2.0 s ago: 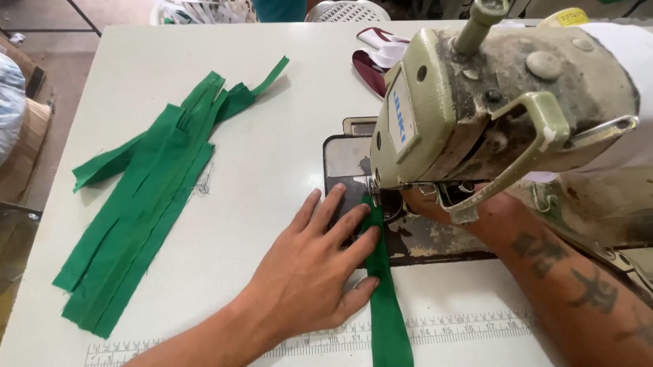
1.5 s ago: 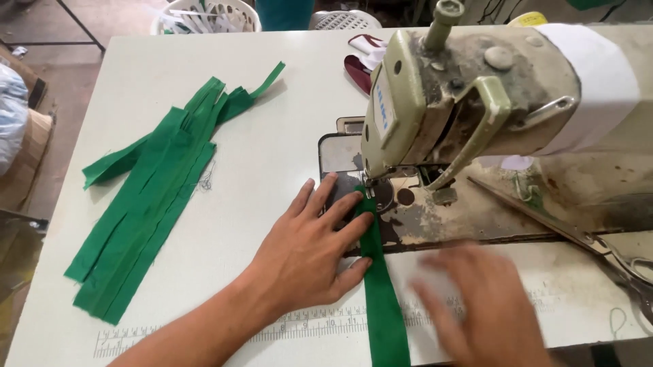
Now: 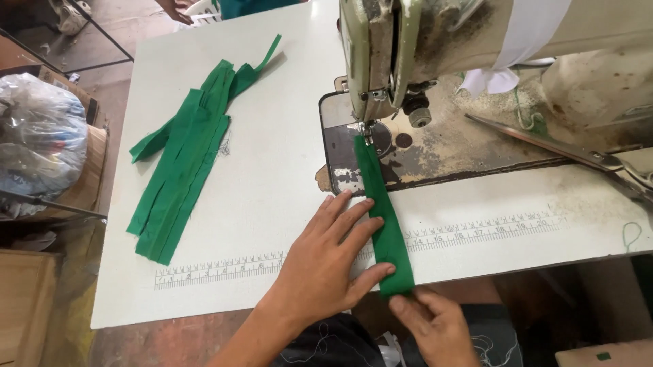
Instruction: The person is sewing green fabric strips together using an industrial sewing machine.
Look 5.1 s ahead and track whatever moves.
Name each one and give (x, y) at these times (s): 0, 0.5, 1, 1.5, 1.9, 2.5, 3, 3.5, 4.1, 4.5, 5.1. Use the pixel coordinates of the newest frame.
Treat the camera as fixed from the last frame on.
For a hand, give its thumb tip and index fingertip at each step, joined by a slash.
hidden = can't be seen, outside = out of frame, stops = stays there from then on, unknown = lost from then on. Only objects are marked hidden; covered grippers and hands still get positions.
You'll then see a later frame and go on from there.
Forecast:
long folded green fabric strip: (391, 250) (388, 254) (385, 241) (382, 237) (382, 235) (378, 223) (376, 199) (393, 190) (381, 205) (383, 209) (379, 194)
large metal scissors: (597, 159) (597, 159) (597, 159) (597, 159) (597, 159) (597, 159) (597, 159) (552, 143) (477, 171) (447, 173) (569, 161)
left hand: (391, 269)/(381, 223) (390, 258)/(390, 218) (386, 256)/(387, 224) (386, 256)/(372, 204) (384, 259)/(367, 219) (378, 238)/(366, 200) (374, 190)/(363, 162) (370, 96)/(364, 93) (339, 180)/(336, 175) (337, 182)/(329, 172) (339, 178)/(335, 164)
right hand: (396, 309)/(393, 291) (404, 313)/(413, 341) (392, 317)/(409, 303) (392, 262)/(376, 208) (388, 269)/(377, 214) (383, 256)/(372, 205) (379, 215)/(367, 166) (531, 146)/(568, 109) (450, 183)/(481, 178) (388, 185)/(408, 167) (524, 160)/(521, 128)

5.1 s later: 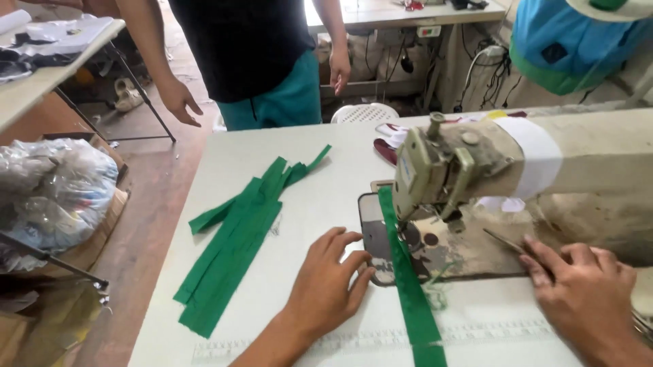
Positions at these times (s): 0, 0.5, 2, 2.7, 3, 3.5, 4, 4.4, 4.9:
long folded green fabric strip: (410, 291) (414, 300) (416, 305) (412, 289) (412, 285) (409, 279) (411, 279) (410, 280) (409, 286)
large metal scissors: (566, 277) (592, 288) stops
left hand: (376, 272)/(370, 259) (408, 316)/(406, 299) (415, 329)/(409, 294) (419, 338)/(415, 329) (418, 337)/(414, 328) (417, 338)/(414, 327) (420, 335)/(412, 329) (420, 336)/(413, 328) (388, 255)/(394, 247)
right hand: (528, 271)/(520, 243) (418, 336)/(435, 341) (579, 313)/(594, 286) outside/(425, 323) outside/(419, 317) outside/(422, 318) outside/(420, 330) outside/(419, 332) outside/(420, 342)

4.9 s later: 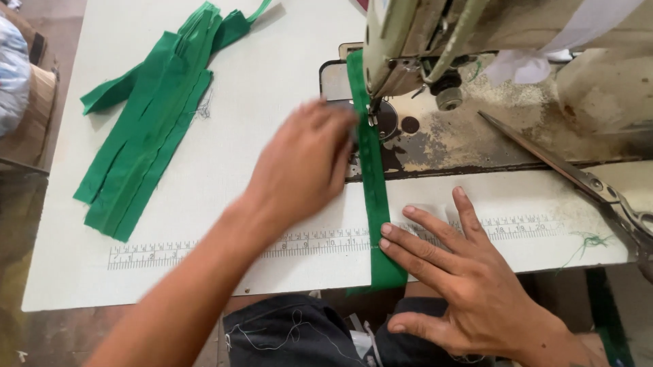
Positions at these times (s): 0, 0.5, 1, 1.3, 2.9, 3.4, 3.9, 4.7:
long folded green fabric strip: (373, 183) (373, 178) (370, 143) (372, 138) (381, 183) (381, 175) (375, 161) (375, 132)
left hand: (353, 144)/(363, 134) (371, 78)/(368, 42) (372, 37)/outside (367, 16)/outside (371, 145)/(374, 143) (380, 137)/(380, 143) (352, 149)/(370, 141) (380, 176)/(372, 143)
right hand: (386, 331)/(380, 246) (383, 280)/(377, 219) (377, 218)/(368, 165) (379, 191)/(370, 145) unknown

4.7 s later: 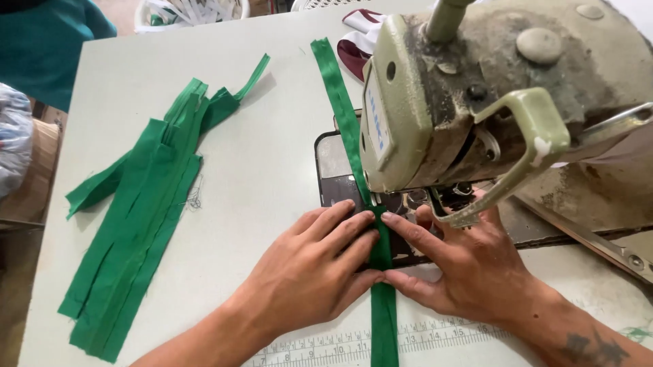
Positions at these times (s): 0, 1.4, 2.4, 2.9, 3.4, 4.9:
long folded green fabric strip: (379, 219) (371, 206) (370, 203) (367, 200) (366, 198) (373, 214)
left hand: (387, 279)/(376, 236) (388, 278)/(374, 229) (382, 282)/(375, 228) (380, 277)/(374, 223) stops
right hand: (385, 274)/(386, 214) (385, 272)/(386, 211) (384, 272)/(387, 210) (385, 266)/(385, 203) (386, 265)/(385, 203) (394, 354)/(423, 347)

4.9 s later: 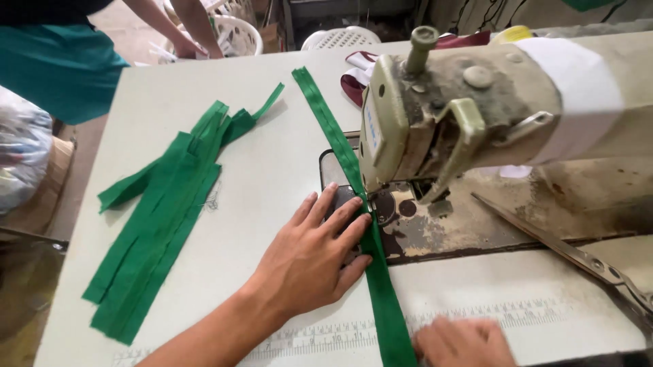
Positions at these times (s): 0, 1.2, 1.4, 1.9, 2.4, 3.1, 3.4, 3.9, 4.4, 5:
long folded green fabric strip: (369, 219) (369, 242) (368, 241) (366, 232) (356, 188) (351, 173) (353, 176) (353, 179) (353, 177) (356, 187)
left hand: (373, 267)/(370, 221) (392, 360)/(392, 314) (392, 360)/(391, 314) outside/(387, 319) (376, 333)/(380, 282) (383, 345)/(379, 305) outside/(384, 318) outside/(388, 332) outside/(384, 325) (345, 190)/(358, 160)
right hand: (386, 351)/(413, 346) outside outside (391, 363)/(379, 310) (383, 324)/(373, 273) (390, 338)/(377, 285) outside/(385, 310) outside/(385, 319) outside/(382, 320) outside/(380, 333)

